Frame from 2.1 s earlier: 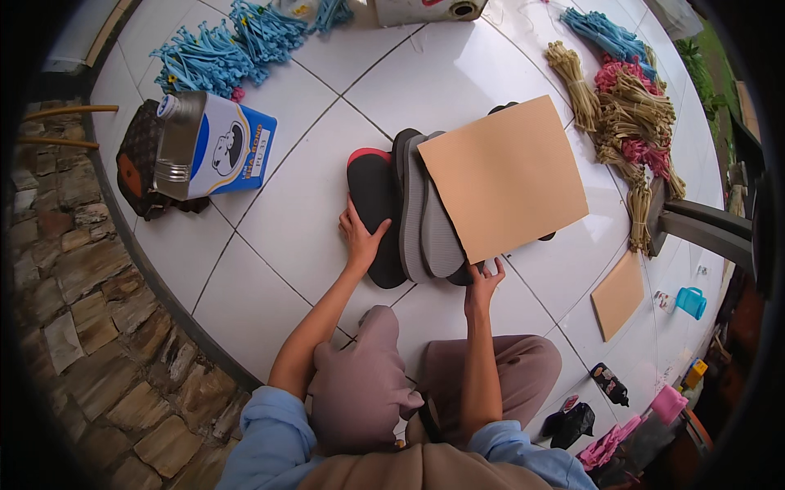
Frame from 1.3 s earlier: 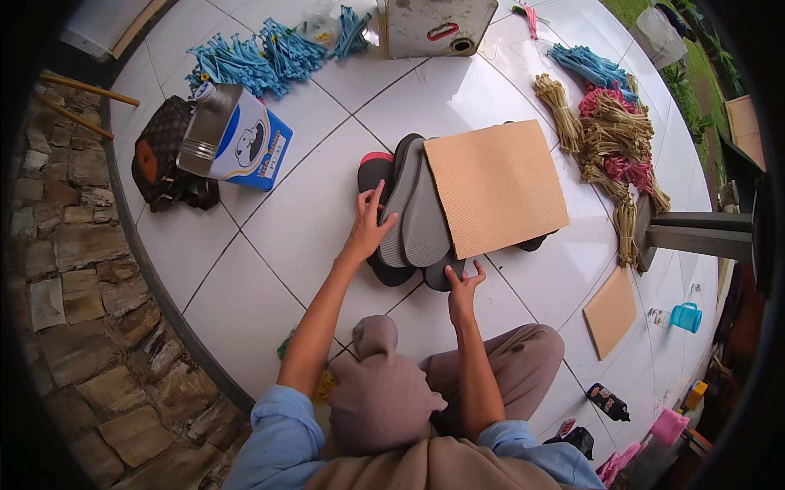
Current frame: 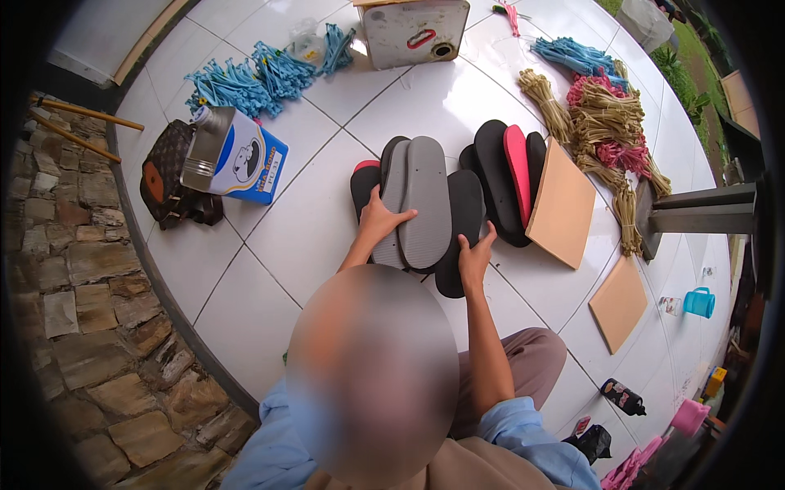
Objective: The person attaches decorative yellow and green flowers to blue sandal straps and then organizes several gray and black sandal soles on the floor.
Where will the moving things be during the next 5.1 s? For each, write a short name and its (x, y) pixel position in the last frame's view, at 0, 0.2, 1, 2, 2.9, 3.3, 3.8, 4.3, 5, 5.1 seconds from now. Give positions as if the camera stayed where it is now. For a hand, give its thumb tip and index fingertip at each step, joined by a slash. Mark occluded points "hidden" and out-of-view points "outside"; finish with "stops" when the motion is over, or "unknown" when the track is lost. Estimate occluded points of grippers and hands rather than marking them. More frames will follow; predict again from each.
stack of gray and black sandal soles: (408, 205) (392, 209) (406, 202) (444, 200) (452, 195) (441, 197) (440, 191) (434, 195) stops
stack of black and red sandal soles: (504, 181) (504, 181) (504, 181) (504, 181) (507, 186) (492, 191) (486, 193) (496, 210) (482, 195) (480, 194)
black sandal sole: (462, 230) (467, 218) (408, 203) (445, 197) (459, 194) (447, 195) (449, 190) (480, 163) (483, 182) (480, 182)
left hand: (416, 214)/(375, 186) (390, 227)/(357, 201) (403, 196)/(392, 187) (433, 185)/(397, 178) (439, 187)/(403, 178) (434, 188)/(394, 179) (432, 180)/(396, 171) (423, 186)/(394, 167) (435, 191)/(392, 165) (432, 190)/(389, 165)
right hand: (462, 236)/(491, 223) (467, 230)/(505, 211) (421, 189)/(450, 174) (540, 176)/(559, 169) (528, 159)/(557, 157) (490, 173)/(522, 152) (481, 174)/(509, 153) (476, 171)/(513, 137) (477, 196)/(501, 168) (474, 195)/(499, 166)

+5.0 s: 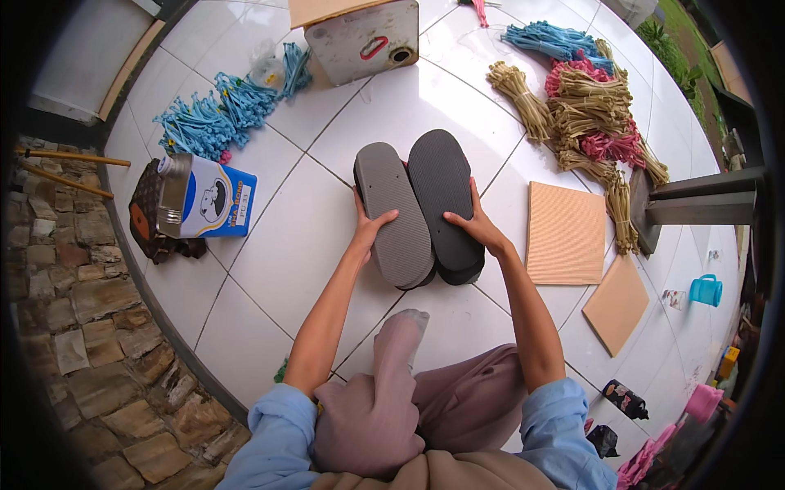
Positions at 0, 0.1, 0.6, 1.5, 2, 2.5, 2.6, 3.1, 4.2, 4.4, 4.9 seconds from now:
tan square foam sheet: (565, 234) (565, 234) (565, 234) (582, 227) (409, 185) (418, 187) (413, 186) (427, 191) stops
stack of gray and black sandal soles: (394, 216) (391, 217) (404, 199) (404, 199) (404, 199) hidden hidden hidden hidden hidden hidden
stack of black and red sandal soles: (448, 213) (444, 213) (457, 192) (457, 192) (457, 192) hidden hidden hidden hidden hidden hidden
black sandal sole: (445, 201) (442, 201) (449, 179) (449, 179) hidden hidden hidden hidden hidden hidden hidden
left hand: (398, 212)/(358, 186) (396, 212)/(355, 186) (402, 174)/(359, 151) (530, 227)/(514, 207) (385, 211)/(335, 180) (421, 196)/(407, 158) (416, 199)/(403, 159) outside outside (282, 8)/(288, 13) outside
right hand: (443, 213)/(474, 177) (441, 213)/(471, 175) (507, 192)/(520, 179) (593, 277)/(588, 278) (479, 177)/(498, 163) (424, 174)/(433, 141) (430, 176)/(438, 142) (620, 461)/(617, 458) outside outside outside

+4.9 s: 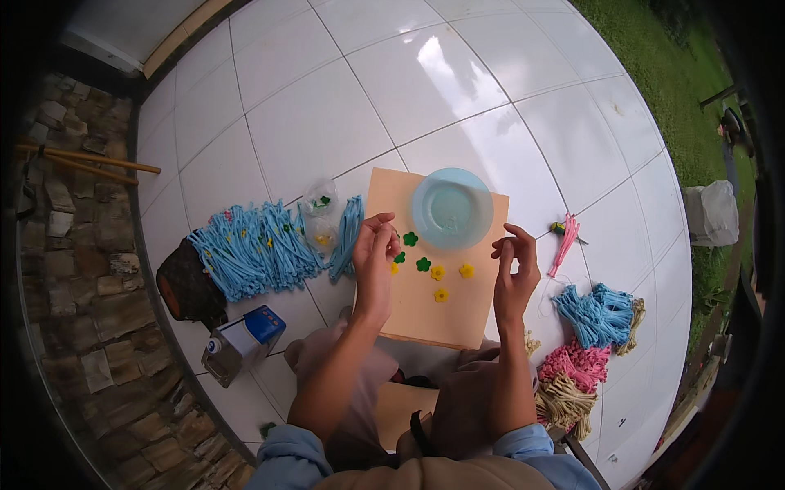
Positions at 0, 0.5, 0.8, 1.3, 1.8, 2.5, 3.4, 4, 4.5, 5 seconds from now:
pair of blue sandal straps: hidden hidden hidden (356, 244) (308, 247) (399, 367) (427, 322) (323, 421) (402, 396) (384, 342)
left hand: (387, 224)/(390, 216) (324, 260)/(328, 254) (242, 260)/(244, 249) (340, 248)/(342, 239) (315, 260)/(308, 257) (405, 425)/(443, 356) (380, 340)/(383, 325) (282, 384)/(316, 387) (375, 408)/(391, 400) (349, 386)/(388, 386)
right hand: (511, 246)/(507, 232) (507, 284)/(504, 271) (403, 281)/(398, 264) (361, 258)/(377, 248) (322, 268)/(342, 240) (497, 350)/(582, 328) (494, 360)/(599, 390) (510, 436)/(639, 397) (534, 382)/(597, 333) (470, 344)/(464, 316)

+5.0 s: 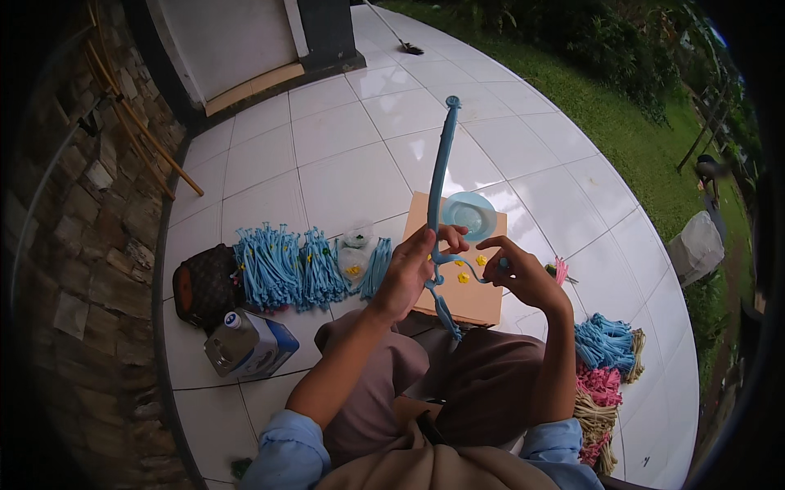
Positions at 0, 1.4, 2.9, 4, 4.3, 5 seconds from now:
pair of blue sandal straps: (437, 239) (399, 229) (451, 220) (442, 217) (408, 172) (467, 244)
green decorative flower: hidden (441, 237) (442, 227) (459, 198) (395, 112) hidden
left hand: (424, 225)/(446, 245) (411, 234)/(405, 243) (435, 243)/(452, 241) (431, 239)/(451, 234) (395, 152)/(418, 130) (438, 247)/(449, 229)
right hand: (493, 275)/(486, 246) (444, 250)/(450, 207) (450, 230)/(483, 205) (475, 177)/(502, 155) (470, 223)/(472, 193) (498, 231)/(493, 209)

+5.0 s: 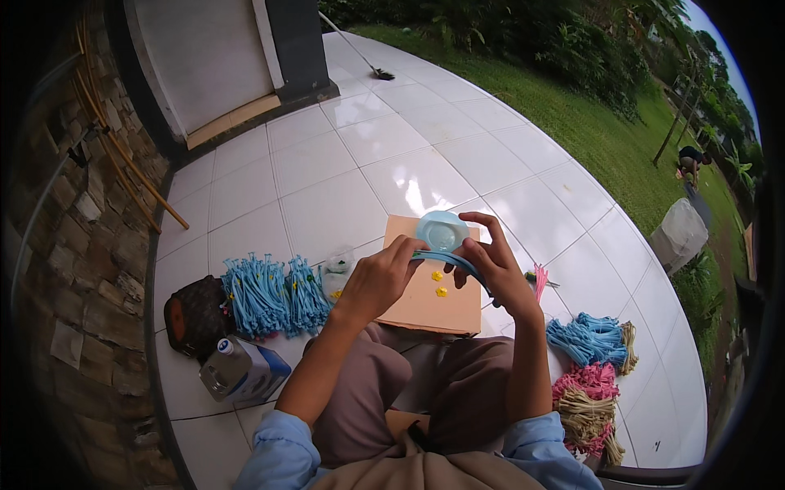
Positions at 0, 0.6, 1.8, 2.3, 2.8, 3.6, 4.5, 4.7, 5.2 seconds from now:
pair of blue sandal straps: (439, 256) (434, 254) (395, 249) (404, 247) (408, 245) (429, 244) (426, 252) (413, 257) (242, 245)
green decorative flower: hidden hidden (408, 310) (407, 315) (414, 311) hidden hidden (415, 303) (348, 286)
yellow decorative flower: (440, 292) (440, 292) (443, 294) (433, 264) (450, 254) (437, 247) hidden hidden (249, 249)
left hand: (413, 261)/(422, 244) (429, 269)/(423, 257) (413, 256)/(398, 262) (429, 264)/(399, 267) (415, 248)/(406, 253) (427, 261)/(415, 259) (430, 262)/(423, 260) (422, 266)/(408, 252) (223, 217)/(205, 214)
right hand: (466, 241)/(461, 222) (495, 227)/(524, 195) (443, 295)/(438, 264) (433, 279)/(437, 239) (453, 256)/(479, 220) (439, 246)/(468, 230) (437, 238)/(470, 214) (431, 222)/(465, 200) (321, 250)/(327, 253)

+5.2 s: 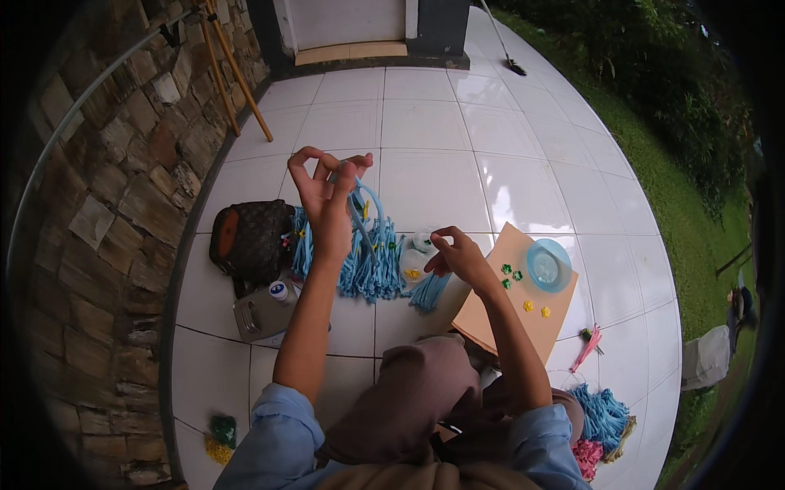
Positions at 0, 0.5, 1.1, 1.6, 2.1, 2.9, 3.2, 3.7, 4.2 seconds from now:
pair of blue sandal straps: (362, 206) (380, 269) (382, 257) stops
pair of blue sandal straps: hidden (430, 279) (431, 283) (434, 269) (452, 244) (547, 304) (525, 291) (511, 285) (515, 273)
green decorative flower: (436, 278) (393, 246) (391, 247) (391, 247) hidden hidden hidden hidden hidden
yellow decorative flower: (364, 211) (388, 260) (379, 255) (379, 255) hidden hidden hidden hidden hidden
yellow decorative flower: (546, 311) (546, 311) (546, 311) (546, 311) (546, 311) (546, 311) (546, 311) (536, 308) (535, 291)
left hand: (351, 164)/(323, 149) (382, 260)/(372, 240) (419, 299)/(424, 292) (422, 288)/(429, 284) (438, 254)/(459, 225) (522, 269)/(515, 274) (521, 294)/(506, 288) (509, 284)/(492, 288) (519, 293)/(499, 290)
right hand: (433, 235)/(435, 238) (377, 274)/(383, 269) (429, 307)/(441, 297) (428, 287)/(444, 280) (483, 250)/(484, 224) (618, 300)/(657, 271) (610, 290)/(642, 269) (525, 310)/(525, 290) (531, 302)/(554, 264)

